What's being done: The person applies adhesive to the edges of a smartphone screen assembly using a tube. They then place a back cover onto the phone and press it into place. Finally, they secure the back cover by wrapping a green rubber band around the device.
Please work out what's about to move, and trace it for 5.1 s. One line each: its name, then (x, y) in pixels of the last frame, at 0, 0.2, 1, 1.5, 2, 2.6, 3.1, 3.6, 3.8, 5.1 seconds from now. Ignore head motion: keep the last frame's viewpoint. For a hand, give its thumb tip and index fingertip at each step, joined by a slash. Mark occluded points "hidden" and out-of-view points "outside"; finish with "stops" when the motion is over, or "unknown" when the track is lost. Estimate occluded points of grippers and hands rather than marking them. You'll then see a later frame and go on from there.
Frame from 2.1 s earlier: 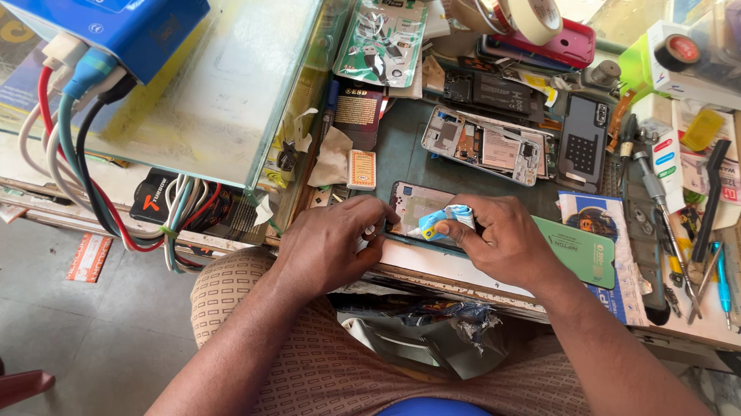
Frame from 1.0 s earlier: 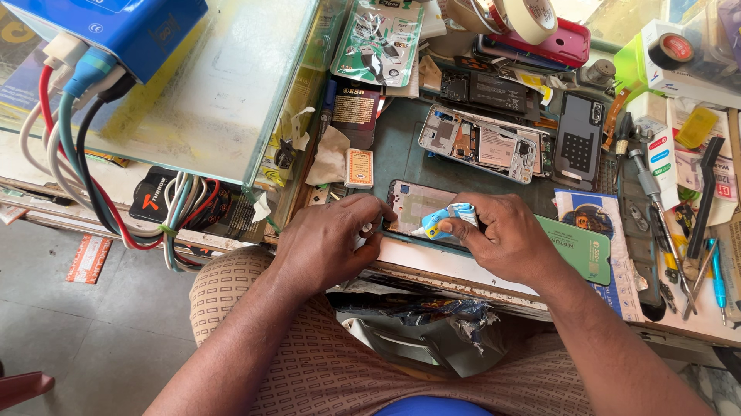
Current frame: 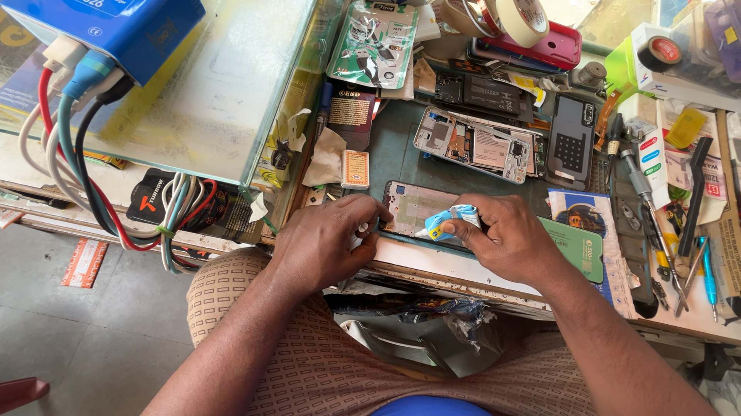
blue adhesive tube: (449, 221) (450, 218) (448, 219) (453, 221) (459, 221) (462, 221) (466, 223) stops
right hand: (444, 227)/(447, 212) (446, 226)/(450, 212) (444, 228)/(450, 214) (450, 226)/(454, 213) (453, 229)/(461, 217) (459, 231)/(463, 220) (462, 232)/(466, 220) (468, 232)/(473, 216) stops

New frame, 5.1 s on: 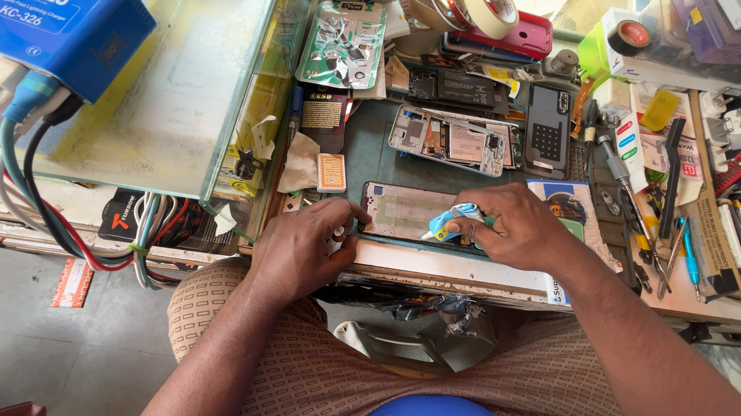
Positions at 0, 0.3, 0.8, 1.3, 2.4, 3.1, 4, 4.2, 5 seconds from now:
blue adhesive tube: (453, 220) (456, 220) (463, 221) (475, 223) (481, 224) (470, 223) (459, 220) (456, 220) (437, 199)
small white tube cap: (338, 232) (338, 233) (338, 233) (337, 233) (338, 233) (338, 234) (338, 234) (338, 233) (323, 232)
left hand: (352, 246)/(361, 222) (352, 246)/(361, 222) (352, 245)/(361, 221) (353, 245)/(362, 221) (353, 245)/(362, 221) (353, 246)/(361, 223) (353, 244)/(361, 222) (352, 244)/(360, 224) (345, 232)/(330, 227)
right hand: (451, 228)/(456, 212) (455, 226)/(457, 215) (461, 229)/(464, 219) (474, 231)/(476, 215) (480, 233)/(479, 219) (471, 232)/(470, 215) (457, 230)/(456, 215) (458, 227)/(452, 214) (430, 210)/(436, 200)

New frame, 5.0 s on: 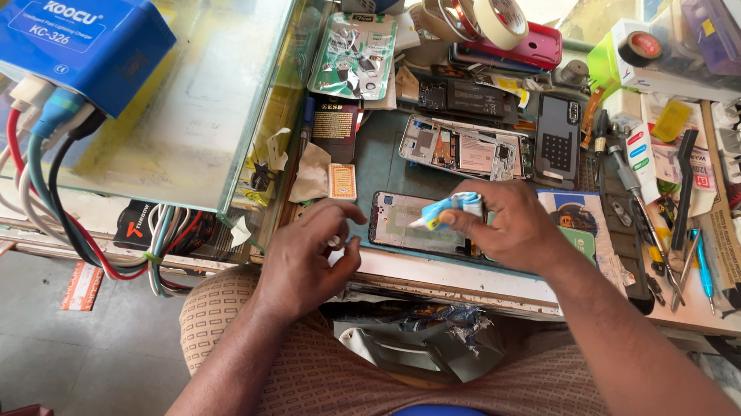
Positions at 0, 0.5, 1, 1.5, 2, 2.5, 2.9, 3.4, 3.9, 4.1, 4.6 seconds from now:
blue adhesive tube: (448, 209) (427, 218) (420, 191) (414, 194) (413, 194) (414, 193) (413, 192) (414, 189) (417, 189) stops
small white tube cap: (335, 242) (346, 246) (334, 253) (343, 256) (345, 257) (347, 258) (345, 258) (345, 258) (346, 257) (346, 255) hidden
left hand: (356, 242)/(342, 236) (355, 270)/(372, 241) (354, 253)/(348, 237) (361, 256)/(360, 236) (361, 257)/(354, 248) (362, 260)/(357, 248) (360, 260)/(355, 250) (361, 260)/(350, 254) (360, 258)/(362, 242) (359, 255)/(357, 241) (390, 270)/(380, 248)
right hand: (441, 220)/(446, 211) (418, 230)/(418, 225) (413, 201)/(424, 191) (405, 201)/(422, 200) (403, 201)/(420, 197) (404, 199)/(419, 195) (401, 197)/(418, 194) (404, 192)/(419, 189) (409, 192)/(419, 190) (407, 191)/(419, 190) (410, 194)/(430, 189)

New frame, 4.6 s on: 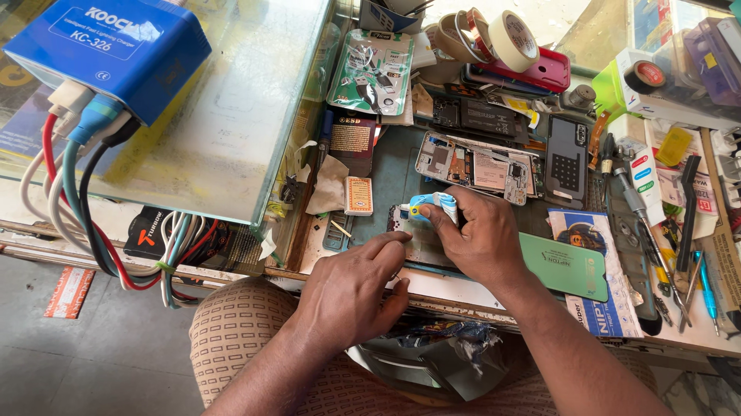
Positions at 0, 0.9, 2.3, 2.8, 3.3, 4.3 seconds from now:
blue adhesive tube: (432, 205) (435, 207) (437, 208) (442, 209) (448, 208) (454, 211)
right hand: (421, 208)/(440, 203) (425, 211)/(440, 212) (429, 212)/(443, 213) (433, 214)/(445, 215) (440, 214)/(450, 215) (447, 214)/(455, 217)

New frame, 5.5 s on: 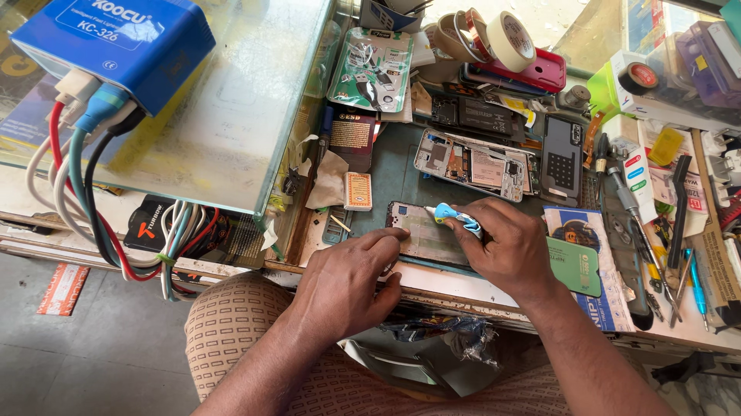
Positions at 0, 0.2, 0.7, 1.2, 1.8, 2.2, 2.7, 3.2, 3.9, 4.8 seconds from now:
blue adhesive tube: (455, 217) (456, 219) (449, 222) (446, 219) (446, 220) (453, 221) (460, 221) (464, 222) (468, 222) (472, 222)
right hand: (450, 224)/(458, 210) (450, 226)/(456, 211) (445, 231)/(451, 215) (443, 227)/(448, 214) (442, 228)/(449, 217) (450, 229)/(458, 215) (457, 230)/(465, 221) (460, 229)/(468, 220) (465, 231)/(473, 221) (470, 228)/(477, 222)

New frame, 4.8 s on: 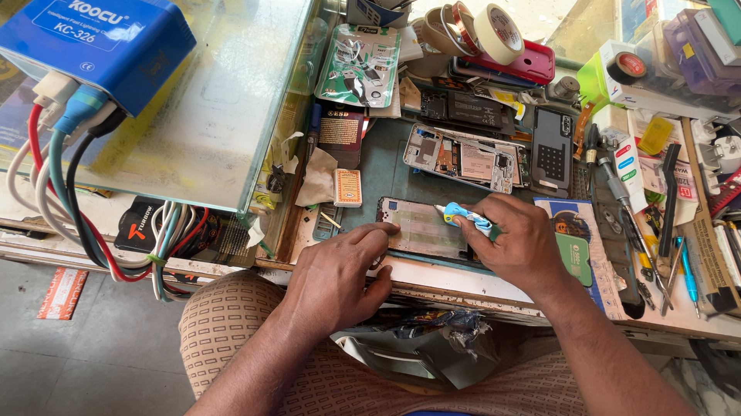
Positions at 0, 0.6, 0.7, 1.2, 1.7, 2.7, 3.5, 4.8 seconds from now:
blue adhesive tube: (464, 216) (466, 217) (466, 216) (469, 218) (475, 218) (484, 220) (488, 222) (492, 225)
left hand: (385, 269)/(379, 252) (385, 269)/(377, 253) (383, 268)/(379, 252) (383, 270)/(379, 253) (383, 270)/(381, 251) (382, 272)/(376, 257) (382, 271)/(369, 264) (382, 273)/(368, 264)
right hand: (462, 223)/(469, 216) (464, 222)/(469, 216) (463, 224)/(470, 215) (467, 223)/(473, 215) (473, 223)/(477, 215) (480, 223)/(486, 215) (482, 225)/(485, 213) (488, 227)/(491, 218)

